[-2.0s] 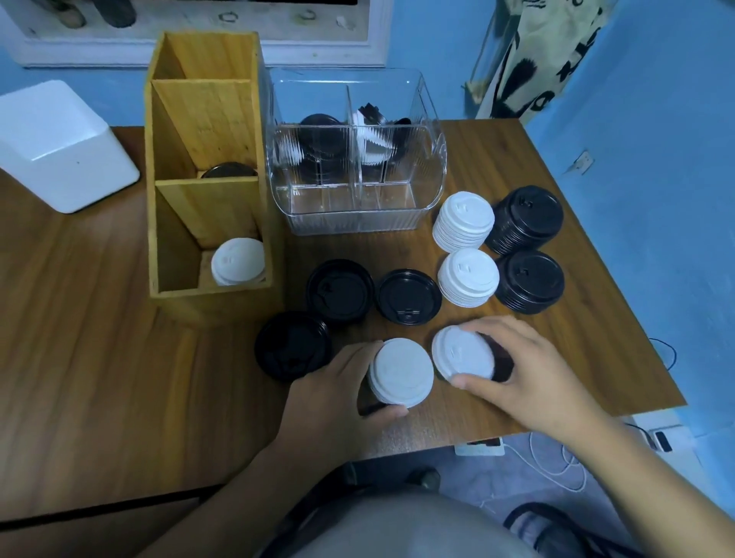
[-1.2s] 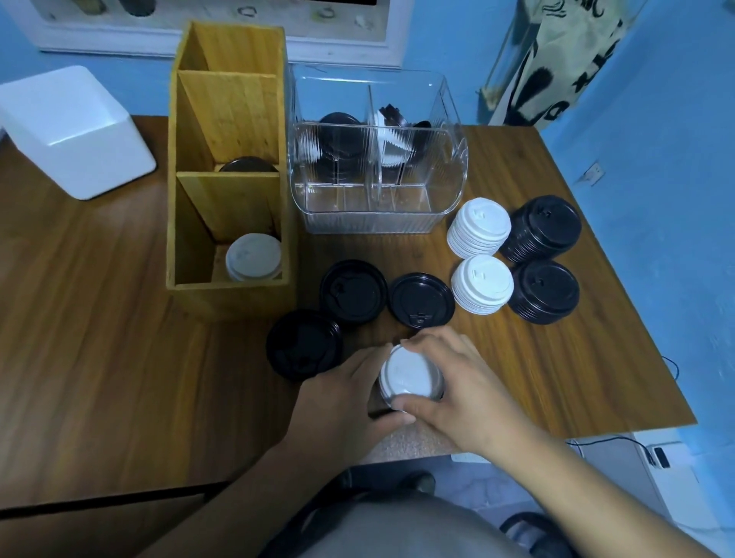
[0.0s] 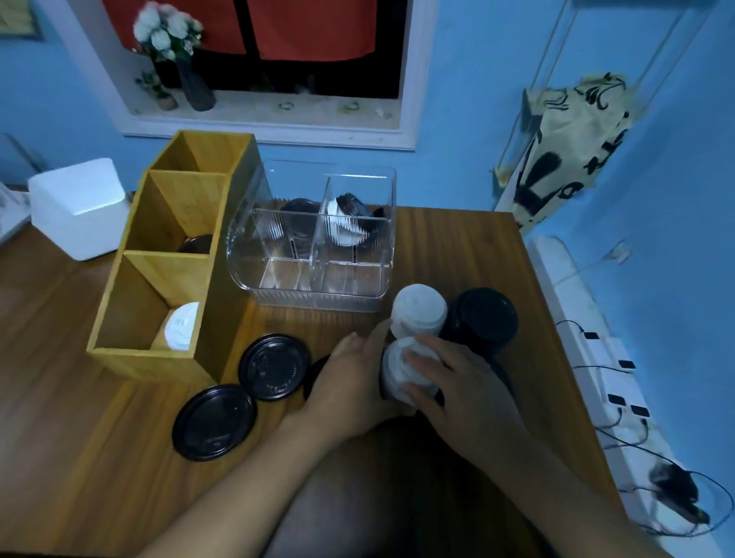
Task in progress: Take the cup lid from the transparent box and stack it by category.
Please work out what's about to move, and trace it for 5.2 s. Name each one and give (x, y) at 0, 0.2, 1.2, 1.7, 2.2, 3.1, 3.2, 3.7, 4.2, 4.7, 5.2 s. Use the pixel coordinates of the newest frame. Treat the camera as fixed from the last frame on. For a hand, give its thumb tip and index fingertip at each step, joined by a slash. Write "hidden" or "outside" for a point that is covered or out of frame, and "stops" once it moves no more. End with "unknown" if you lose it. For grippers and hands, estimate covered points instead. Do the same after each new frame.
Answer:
black cup lid: (214, 422) (214, 422) (214, 422) (214, 422) (214, 422) (214, 422) (214, 422) (214, 422) (214, 422) (206, 419) (257, 463)
black cup lid: (274, 366) (274, 366) (277, 373) (282, 424) (299, 429) (317, 458) (321, 454) (312, 446) hidden hidden hidden
black cup lid: (317, 375) (317, 375) (309, 440) (373, 477) (371, 484) (387, 490) (393, 475) (337, 450) (329, 442) (318, 447) (300, 453)
left hand: (417, 405)/(393, 315) (416, 406)/(393, 317) (297, 411)/(278, 341) (288, 471)/(282, 382) (312, 475)/(297, 385) (306, 504)/(328, 396) (314, 502)/(328, 389) (329, 495)/(325, 383) (321, 491)/(324, 381) (216, 458)/(227, 393) (288, 524)/(276, 405)
right hand: (406, 387)/(404, 353) (399, 390)/(400, 355) (286, 474)/(294, 367) (363, 513)/(387, 452) (351, 523)/(382, 447) (374, 532)/(390, 444) (376, 517)/(387, 434) (314, 486)/(332, 416) (313, 482)/(319, 408) (304, 478)/(320, 404) (286, 471)/(308, 418)

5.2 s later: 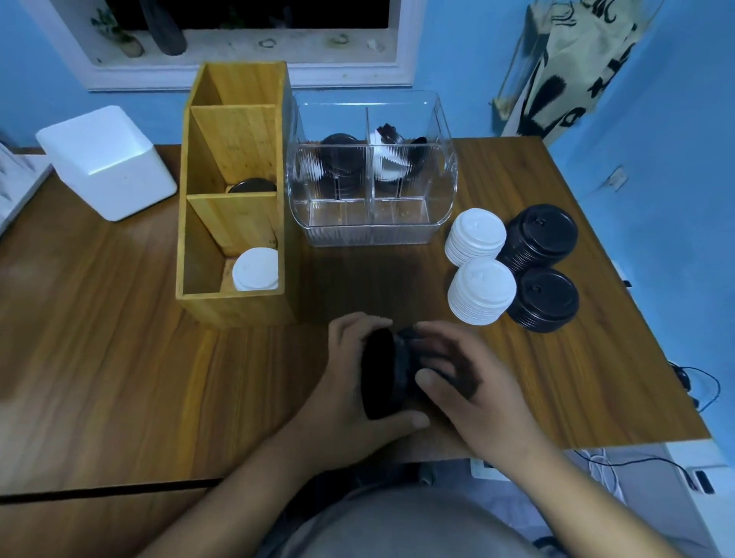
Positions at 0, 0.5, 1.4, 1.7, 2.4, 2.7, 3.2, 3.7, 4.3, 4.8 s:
black cup lid: (382, 373) (439, 354) (418, 346) (416, 347) (417, 350) (411, 354) (479, 381) (595, 282) (583, 293) (572, 293)
left hand: (428, 416)/(391, 321) (415, 405)/(383, 296) (419, 388)/(399, 315) (419, 389)/(397, 316) (418, 389)/(399, 317) (416, 388)/(403, 321) (454, 408)/(447, 333) (508, 316)/(478, 258) (504, 322)/(480, 264) (507, 315)/(491, 255)
right hand: (419, 372)/(418, 331) (433, 392)/(440, 304) (429, 384)/(425, 292) (429, 387)/(421, 296) (423, 388)/(421, 307) (410, 371)/(414, 310) (465, 417)/(459, 345) (554, 316)/(564, 254) (545, 327)/(546, 266) (536, 328)/(554, 266)

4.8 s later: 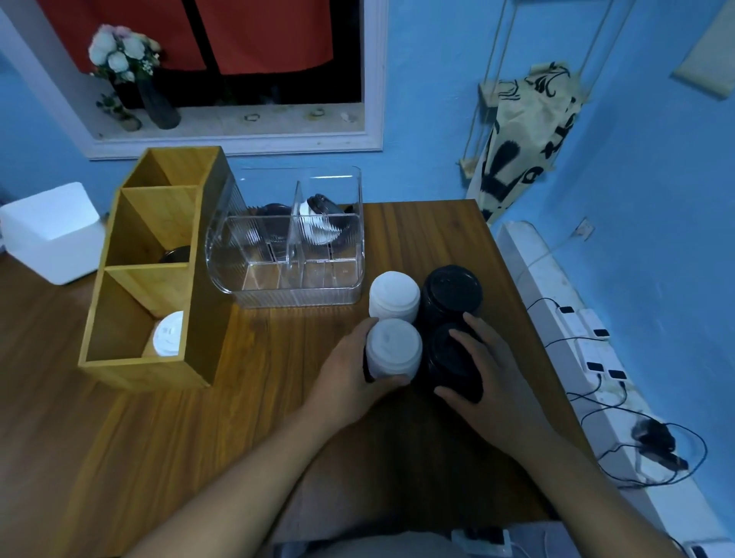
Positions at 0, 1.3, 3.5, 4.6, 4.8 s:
black cup lid: (272, 222) (276, 229) (261, 414) hidden hidden
black cup lid: hidden hidden (305, 394) (280, 437) (285, 405)
white cup lid: (318, 224) (313, 216) (294, 393) (337, 441) (339, 445)
left hand: (408, 379)/(390, 319) (291, 214)/(279, 212) (261, 430)/(266, 367) (299, 436)/(295, 361) (307, 429)/(312, 354)
right hand: (439, 392)/(454, 329) (301, 216)/(306, 202) (310, 394)/(325, 358) (341, 456)/(356, 381) (339, 446)/(357, 381)

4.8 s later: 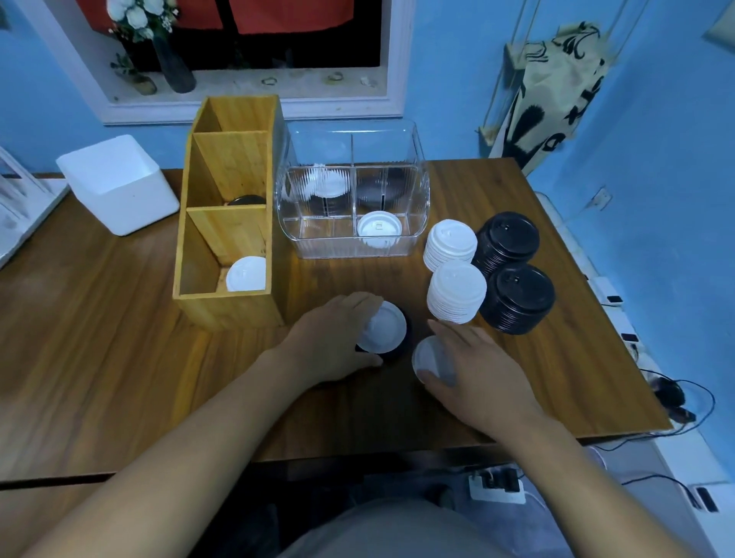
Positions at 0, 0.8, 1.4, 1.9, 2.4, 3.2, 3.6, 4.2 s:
black cup lid: hidden (321, 365) (330, 354) (328, 360) (339, 377) (311, 356) stops
white cup lid: (380, 327) (333, 289) (325, 297) stops
white cup lid: (434, 360) (428, 347) (428, 347) (428, 347) (429, 358) (447, 368) stops
white cup lid: (379, 229) (376, 228) (367, 210) (385, 377) (388, 387) (406, 382) (384, 397) (387, 394)
left hand: (386, 357)/(384, 292) (344, 305)/(326, 262) (339, 338)/(320, 287) (340, 377)/(325, 322) (352, 399)/(342, 347) (418, 407)/(416, 344) (393, 434)/(374, 370) (397, 431)/(374, 354)
right hand: (420, 370)/(431, 314) (366, 206)/(378, 204) (363, 226)/(381, 207) (370, 402)/(375, 344) (435, 380)/(434, 342) (445, 407)/(447, 335) (448, 405)/(451, 328) (437, 398)/(447, 333)

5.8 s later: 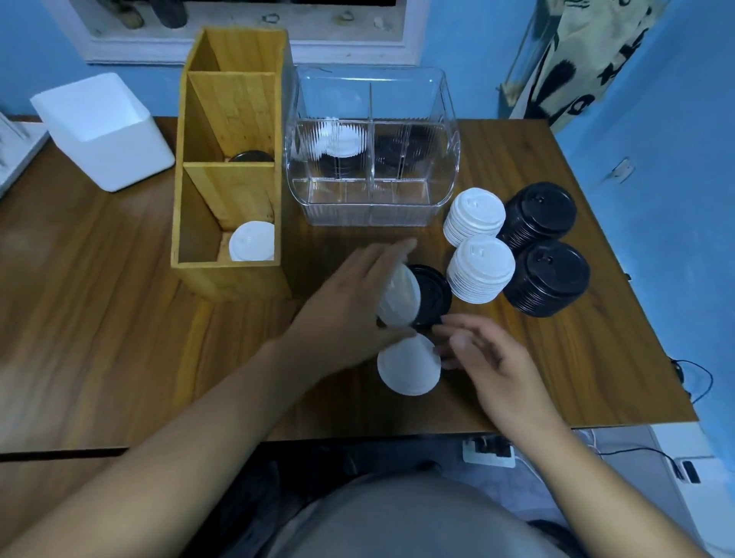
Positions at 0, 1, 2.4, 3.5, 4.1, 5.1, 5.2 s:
black cup lid: (322, 333) (322, 333) (323, 330) (321, 326) (306, 335) hidden hidden
black cup lid: (428, 296) (428, 296) (410, 289) (352, 298) (316, 321) (315, 324) (329, 312)
white cup lid: (399, 295) (413, 364) (417, 380) stops
left hand: (417, 335)/(409, 241) (413, 393)/(386, 321) (337, 352)/(308, 284) (338, 355)/(303, 283) (319, 355)/(308, 297) (312, 348)/(307, 296) (320, 341)/(314, 286)
right hand: (451, 336)/(442, 321) (409, 391)/(407, 332) (427, 320)/(411, 297) (345, 327)/(347, 264) (310, 354)/(310, 291) (321, 355)/(315, 292) (334, 344)/(332, 284)

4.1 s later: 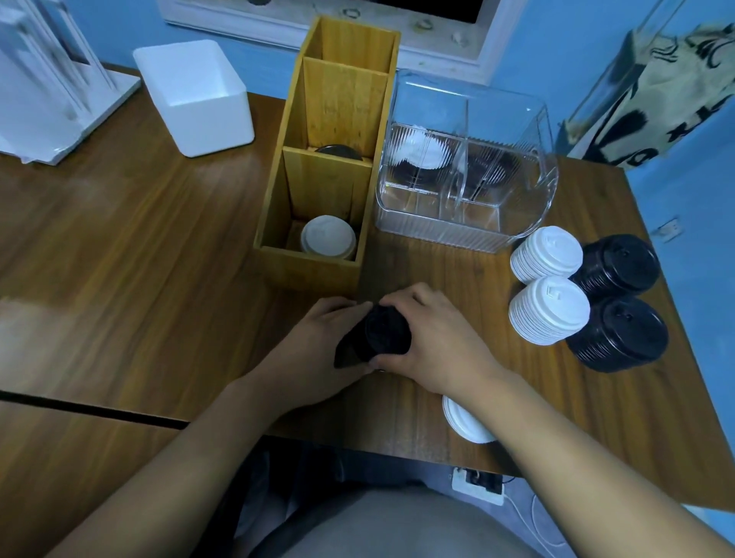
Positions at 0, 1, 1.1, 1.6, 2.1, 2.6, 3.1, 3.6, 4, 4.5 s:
black cup lid: (385, 331) (384, 334) (402, 325) (661, 333) (656, 326) (669, 328) (702, 322) stops
white cup lid: (467, 419) (467, 419) (467, 419) (467, 419) (467, 419) (467, 419) (470, 407) (513, 415) (583, 318) (562, 316)
left hand: (377, 365)/(374, 303) (370, 356)/(373, 302) (379, 350)/(382, 293) (559, 350)/(554, 275) (572, 349)/(572, 287) (563, 356)/(555, 281) (484, 334)/(478, 278) (520, 342)/(516, 280) (561, 356)/(547, 292) (562, 351)/(543, 294)
right hand: (370, 362)/(379, 299) (379, 365)/(382, 300) (396, 357)/(402, 296) (615, 356)/(662, 302) (611, 346)/(643, 293) (621, 355)/(653, 299) (481, 443)/(466, 380) (505, 446)/(510, 375) (584, 337)/(589, 271) (566, 327)/(552, 273)

